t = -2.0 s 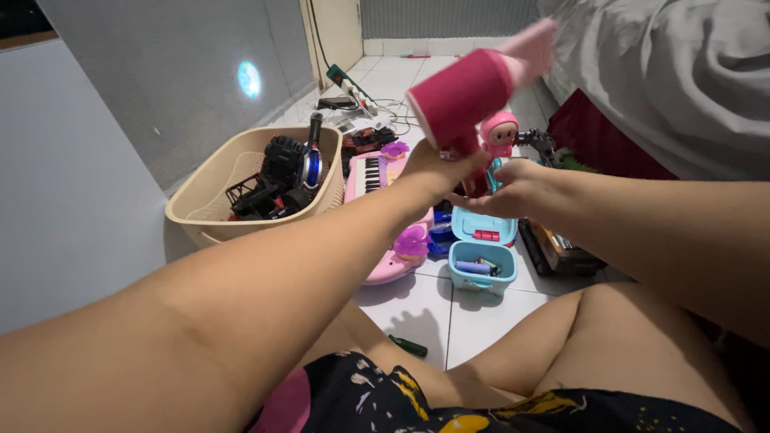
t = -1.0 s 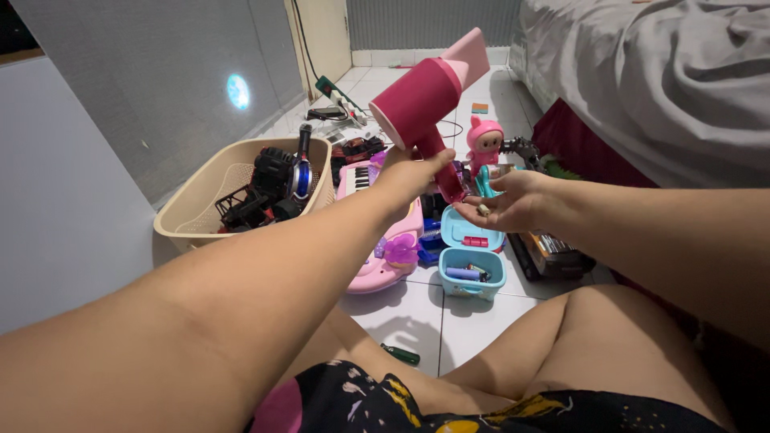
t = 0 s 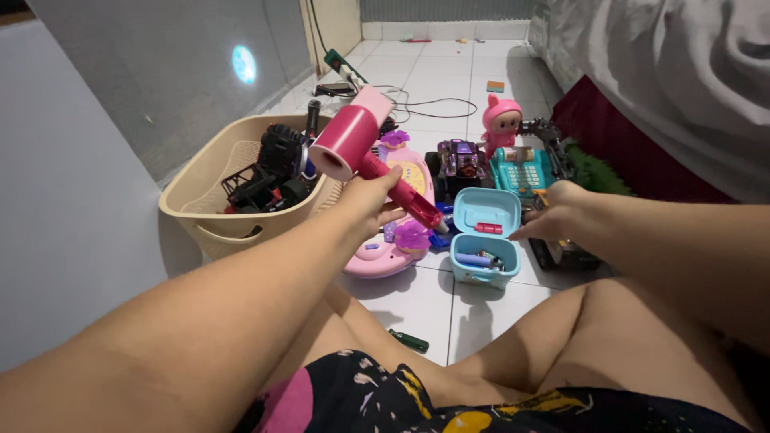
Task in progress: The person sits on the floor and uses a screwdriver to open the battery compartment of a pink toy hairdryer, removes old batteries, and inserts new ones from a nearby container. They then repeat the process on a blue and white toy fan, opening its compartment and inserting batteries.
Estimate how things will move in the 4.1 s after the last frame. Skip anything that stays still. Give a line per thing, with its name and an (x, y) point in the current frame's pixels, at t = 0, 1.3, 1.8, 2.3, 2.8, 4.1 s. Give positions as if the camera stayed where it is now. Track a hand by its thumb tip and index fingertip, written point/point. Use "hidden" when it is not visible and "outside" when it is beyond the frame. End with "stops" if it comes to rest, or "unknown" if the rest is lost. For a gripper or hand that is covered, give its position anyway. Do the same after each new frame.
pink toy hairdryer: (368, 162) (382, 180) (404, 210) (397, 220) (397, 220) (400, 191)
left hand: (397, 169)/(392, 173) (409, 199)/(397, 192) (421, 225)/(414, 217) (414, 233)/(410, 235) (414, 230)/(408, 234) (411, 187)/(413, 197)
right hand: (553, 193)/(532, 207) (523, 206)/(515, 216) (511, 255)/(506, 247) (486, 267)/(481, 252) (487, 258)/(482, 261) (449, 214)/(446, 218)

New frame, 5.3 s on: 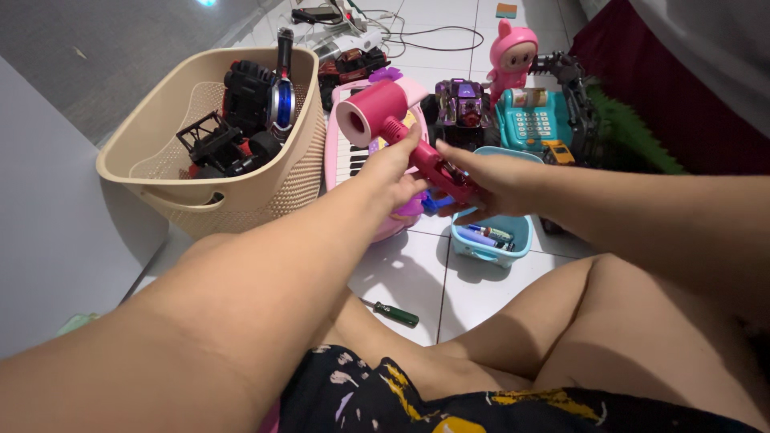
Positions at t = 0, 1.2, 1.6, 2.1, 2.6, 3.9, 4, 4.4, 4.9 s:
pink toy hairdryer: (396, 131) (389, 135) (392, 136) (403, 140) (402, 145) (403, 160) (398, 163) (389, 162) (392, 160)
black battery: (452, 173) (451, 170) (451, 174) (460, 179) (453, 186) (457, 200) (457, 192) (455, 176) hidden
black battery: hidden hidden hidden hidden hidden hidden (486, 195) (451, 160) (451, 169)
left hand: (414, 125)/(417, 138) (407, 128)/(409, 141) (411, 130)/(412, 142) (419, 132)/(420, 146) (420, 137)/(421, 149) (420, 162)/(415, 165) (415, 157)/(415, 165) (406, 150)/(410, 158) (407, 148)/(413, 159)
right hand: (444, 147)/(433, 188) (448, 159)/(452, 154) (440, 168)/(442, 159) (457, 160)/(451, 164) (485, 162)/(482, 166) (505, 232)/(511, 232) (487, 204)/(482, 203) (471, 153)/(464, 151) (466, 179)/(465, 167)

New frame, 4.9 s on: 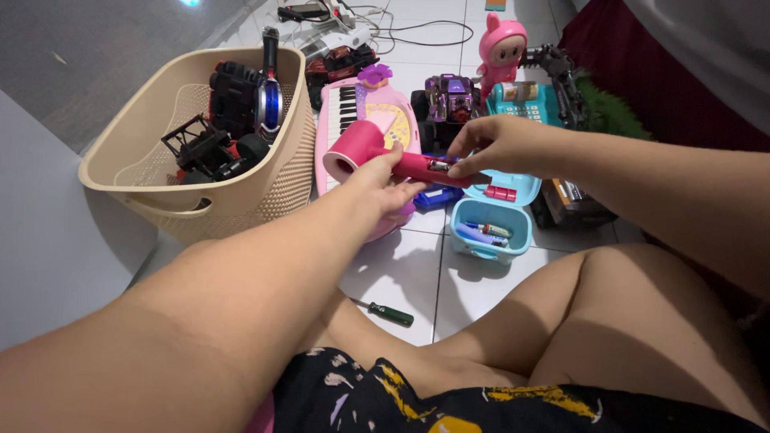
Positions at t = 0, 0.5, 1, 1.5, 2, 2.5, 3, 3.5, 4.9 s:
pink toy hairdryer: (383, 156) (406, 162) (401, 156) (404, 147) (406, 154) (388, 150) (380, 139) (383, 122) (393, 119)
black battery: (442, 165) (455, 151) (459, 159) (466, 176) (471, 182) (448, 178) (436, 169) hidden hidden
blue battery: hidden hidden hidden hidden hidden (485, 195) (456, 170) (453, 166) (461, 165)
left hand: (397, 144)/(404, 155) (406, 148)/(424, 156) (407, 146)/(416, 146) (424, 144)/(425, 154) (426, 151)/(428, 160) (406, 147)/(405, 153) (400, 138)/(401, 146) (406, 119)/(403, 126) (416, 117)/(415, 123)
right hand: (456, 175)/(456, 162) (487, 116)/(480, 148) (509, 194)/(503, 196) (494, 223)/(477, 217) (474, 202)/(482, 212) (476, 182)/(473, 175) (465, 163)/(456, 160) (455, 158)/(450, 154) (452, 162)/(445, 169)

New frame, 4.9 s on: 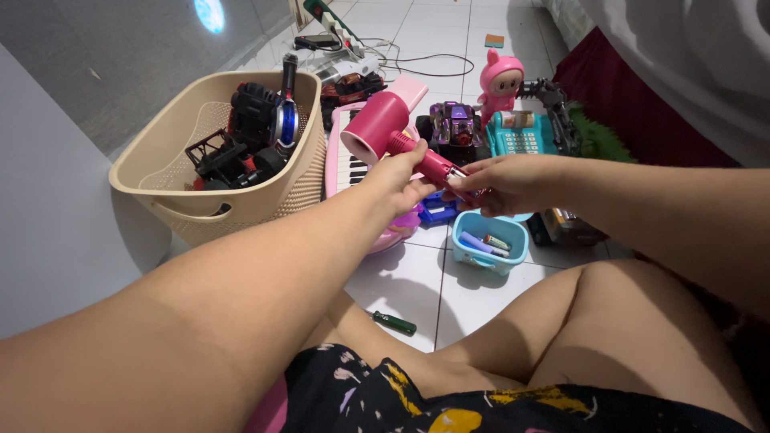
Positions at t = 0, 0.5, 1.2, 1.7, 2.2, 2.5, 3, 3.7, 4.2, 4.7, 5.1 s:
pink toy hairdryer: (398, 142) (397, 145) (386, 153) (400, 160) (386, 152) (388, 152) (389, 150) (390, 153) (394, 124) (419, 117) (491, 104)
black battery: hidden hidden (451, 168) (445, 147) (450, 181) (450, 182) (453, 182) (452, 179) (443, 177) hidden hidden
blue battery: (460, 184) (464, 172) (469, 154) (491, 138) (474, 168) (465, 161) (477, 141) (462, 163) (473, 179) (483, 193) (476, 197)
left hand: (420, 142)/(418, 147) (422, 142)/(419, 149) (404, 145)/(406, 155) (397, 147)/(412, 150) (406, 147)/(408, 156) (408, 148)/(408, 157) (410, 147)/(407, 154) (408, 145)/(407, 159) (426, 133)/(394, 128) (456, 128)/(410, 115) (495, 155)/(474, 122)
right hand: (451, 181)/(445, 187) (447, 191)/(454, 175) (470, 135)/(477, 142) (493, 122)/(493, 127) (467, 150)/(458, 150) (461, 156)/(454, 151) (474, 137)/(472, 133) (463, 154)/(456, 157) (451, 165)/(458, 192) (470, 175)/(472, 186) (475, 177)/(475, 186)

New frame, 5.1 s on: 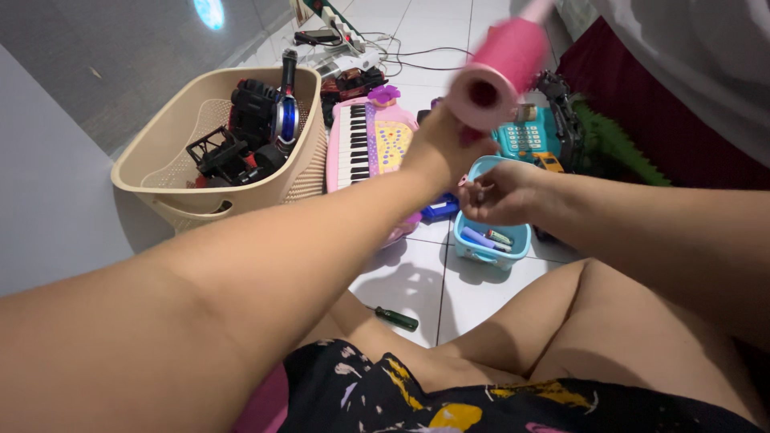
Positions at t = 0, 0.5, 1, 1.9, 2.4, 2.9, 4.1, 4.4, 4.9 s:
pink toy hairdryer: (491, 96) (438, 101) (386, 151) (395, 169) (415, 162) (405, 163) (412, 144) (406, 152) (405, 145)
blue battery: (476, 191) (496, 191) (475, 159) (453, 171) (477, 159) (455, 164) (467, 180) (464, 176) (470, 182)
left hand: (495, 148)/(474, 114) (467, 135)/(440, 113) (412, 143)/(410, 154) (409, 151)/(417, 164) (424, 148)/(428, 158) (413, 146)/(420, 159) (429, 139)/(432, 148) (425, 147)/(423, 157) (444, 151)/(442, 157)
right hand: (476, 171)/(475, 180) (480, 177)/(478, 182) (476, 149)/(478, 159) (463, 178)/(462, 173) (481, 135)/(462, 148) (461, 148)/(454, 145) (472, 178)/(465, 196) (471, 178)/(465, 192) (485, 170)/(475, 185)

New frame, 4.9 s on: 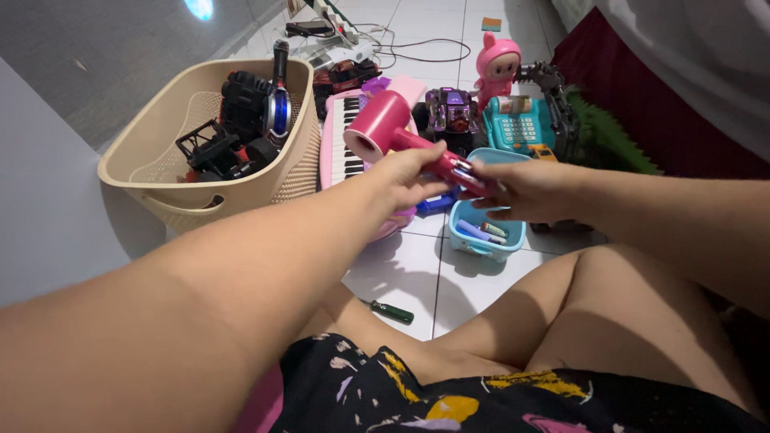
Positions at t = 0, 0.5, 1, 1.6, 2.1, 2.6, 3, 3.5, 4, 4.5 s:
pink toy hairdryer: (402, 138) (370, 159) (408, 153) (400, 153) (393, 127) (407, 111) (407, 114) (408, 103) (404, 86) (411, 77)
pink battery cover: (495, 196) (495, 196) (494, 185) (480, 162) (465, 126) (468, 144) (469, 155) (476, 151) (489, 142) (506, 143)
blue battery: (467, 176) (429, 199) (461, 199) (456, 196) (450, 177) hidden hidden hidden hidden hidden
left hand: (441, 144)/(438, 150) (406, 168)/(404, 169) (441, 169)/(435, 168) (434, 164)/(431, 165) (429, 137)/(425, 143) (436, 117)/(442, 129) (442, 122)/(445, 133) (448, 123)/(444, 122) (446, 108)/(440, 110) (475, 108)/(454, 100)
right hand: (482, 163)/(472, 178) (519, 181)/(517, 182) (499, 209)/(505, 193) (484, 173)/(484, 174) (473, 138)/(465, 142) (469, 148)/(462, 156) (468, 153)/(470, 144) (460, 150)/(463, 129) (468, 140)/(466, 124) (482, 124)/(472, 141)

